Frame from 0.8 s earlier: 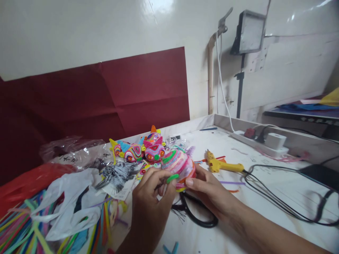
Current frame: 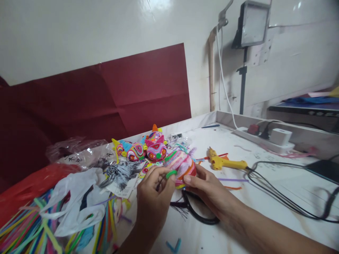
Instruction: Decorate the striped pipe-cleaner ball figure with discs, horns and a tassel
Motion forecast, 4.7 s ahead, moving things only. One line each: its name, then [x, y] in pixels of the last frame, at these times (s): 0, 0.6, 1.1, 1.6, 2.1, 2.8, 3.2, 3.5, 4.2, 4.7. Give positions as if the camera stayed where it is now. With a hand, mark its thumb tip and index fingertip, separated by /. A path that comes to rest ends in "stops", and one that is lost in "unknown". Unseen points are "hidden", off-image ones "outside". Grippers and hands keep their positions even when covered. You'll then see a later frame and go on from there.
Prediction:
left hand: [172, 175]/[173, 174] [172, 174]/[171, 173] [173, 174]/[171, 172] [170, 171]/[167, 171] [169, 171]/[166, 170] [166, 170]/[165, 169] [165, 169]/[164, 168] [162, 169]/[162, 167] [159, 167]/[162, 165] [157, 167]/[162, 165]
right hand: [183, 176]/[179, 165] [181, 174]/[184, 172] [180, 171]/[189, 170] [182, 169]/[184, 167] [184, 167]/[188, 167] stops

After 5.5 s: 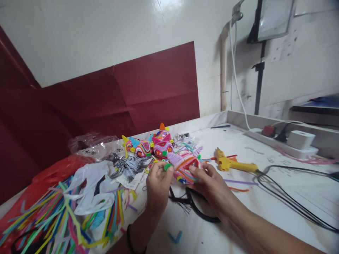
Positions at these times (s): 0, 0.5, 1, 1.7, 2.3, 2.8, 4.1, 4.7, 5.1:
left hand: [172, 166]/[168, 166] [172, 167]/[170, 168] [171, 167]/[171, 170] [172, 167]/[169, 166] [172, 167]/[168, 165] [174, 168]/[170, 164] [188, 182]/[181, 177] [190, 186]/[181, 171] [185, 186]/[179, 172]

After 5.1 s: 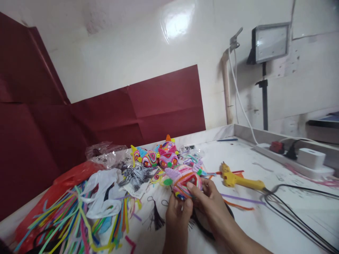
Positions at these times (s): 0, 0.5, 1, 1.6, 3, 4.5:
striped pipe-cleaner ball figure: [185, 181] [181, 181] [178, 181] [172, 183] [157, 173] [149, 176]
left hand: [187, 197]/[183, 183] [181, 192]/[178, 183] [177, 190]/[179, 186] [174, 188]/[173, 183] [158, 176]/[158, 174] [147, 180]/[149, 176]
right hand: [189, 181]/[193, 178] [185, 185]/[191, 179] [180, 194]/[186, 178] [178, 202]/[183, 182] [195, 179]/[202, 189] [200, 186]/[197, 189]

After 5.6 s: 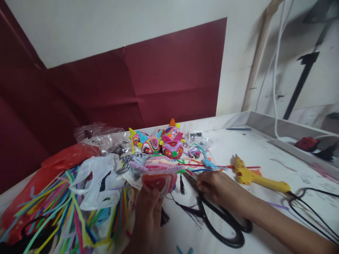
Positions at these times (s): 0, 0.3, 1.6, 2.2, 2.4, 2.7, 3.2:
striped pipe-cleaner ball figure: [159, 175] [157, 171] [165, 179] [159, 172] [157, 171] [157, 171] [160, 175]
black-handled scissors: [215, 212] [215, 212] [215, 212] [211, 203] [214, 202] [208, 192] [225, 203]
left hand: [157, 186]/[154, 178] [155, 182]/[153, 176] [165, 190]/[159, 177] [156, 184]/[153, 173] [154, 183]/[150, 173] [155, 183]/[152, 172] [158, 190]/[156, 177]
right hand: [205, 186]/[201, 193] [197, 208]/[196, 215] [234, 170]/[239, 177] [217, 207]/[206, 197] [216, 206]/[209, 198] [207, 202]/[206, 203] [186, 223]/[184, 223]

